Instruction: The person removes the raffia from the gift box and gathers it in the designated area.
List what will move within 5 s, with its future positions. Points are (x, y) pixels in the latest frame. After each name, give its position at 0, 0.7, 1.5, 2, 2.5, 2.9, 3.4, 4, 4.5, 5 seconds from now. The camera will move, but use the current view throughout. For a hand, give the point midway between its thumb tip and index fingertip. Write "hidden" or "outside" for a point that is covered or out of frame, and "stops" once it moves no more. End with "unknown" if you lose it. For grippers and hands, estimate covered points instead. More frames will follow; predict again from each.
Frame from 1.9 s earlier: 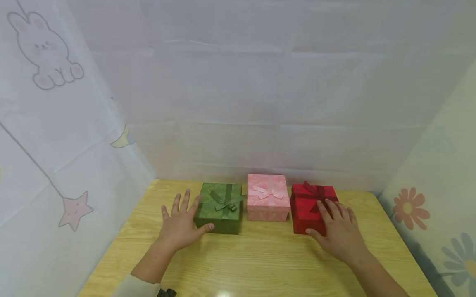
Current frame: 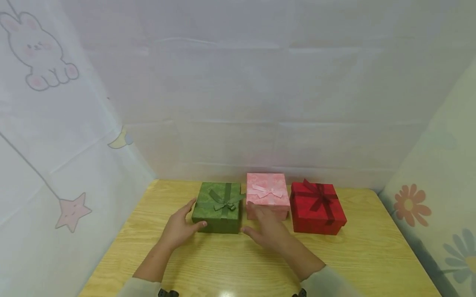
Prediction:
green gift box lid: (218, 202) (218, 203) (218, 202) (217, 198) (217, 196) (218, 194) (220, 190) (220, 191) (220, 195) (221, 197)
right hand: (238, 215) (228, 213) (228, 212) (229, 207) (231, 205) (233, 206) (234, 201) (236, 201) (235, 203) (233, 206)

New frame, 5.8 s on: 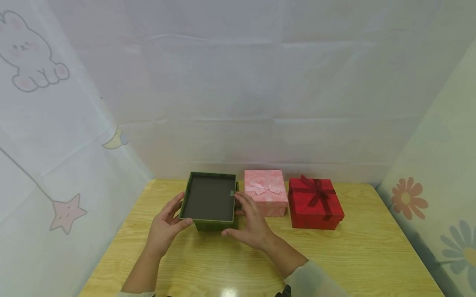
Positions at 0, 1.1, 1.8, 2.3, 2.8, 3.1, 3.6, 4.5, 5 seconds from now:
green gift box lid: (209, 199) (199, 203) (185, 205) (174, 207) (167, 209) (164, 211) (164, 219) (171, 223) (173, 220)
left hand: (181, 207) (171, 212) (158, 215) (147, 217) (138, 220) (135, 223) (135, 229) (145, 232) (147, 230)
right hand: (222, 213) (213, 215) (200, 216) (190, 218) (181, 221) (178, 223) (177, 232) (180, 239) (181, 236)

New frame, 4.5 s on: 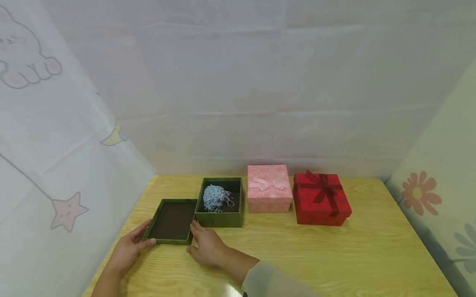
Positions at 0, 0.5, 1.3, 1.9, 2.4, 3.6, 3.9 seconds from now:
left hand: (147, 229) (150, 227) (151, 219) (163, 208) (177, 204) (198, 201) (198, 202)
right hand: (183, 236) (183, 234) (192, 217) (202, 206) (207, 201) (209, 193) (207, 191)

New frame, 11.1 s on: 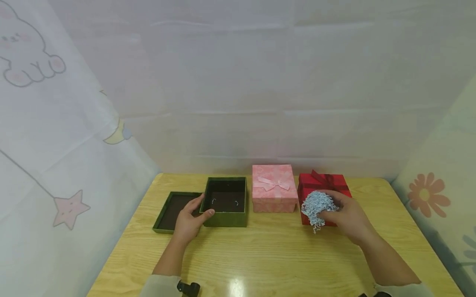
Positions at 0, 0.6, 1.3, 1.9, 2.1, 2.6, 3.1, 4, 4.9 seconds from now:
light blue raffia bunch: (318, 207) (347, 209) (372, 214) (378, 214) (377, 214) (375, 218) (373, 219) (378, 218) (378, 218)
right hand: (312, 202) (342, 204) (370, 209) (373, 209) (372, 209) (370, 211) (368, 212) (370, 197) (328, 185)

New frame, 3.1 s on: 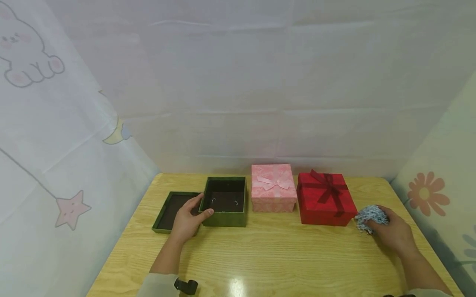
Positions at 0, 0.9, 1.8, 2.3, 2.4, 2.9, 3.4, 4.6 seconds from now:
left hand: (201, 202) (202, 196) (218, 191) (231, 190) (233, 190) (243, 189) (248, 190) (252, 192)
right hand: (367, 211) (369, 196) (327, 185) (305, 185) (302, 186) (292, 190) (285, 191) (282, 192)

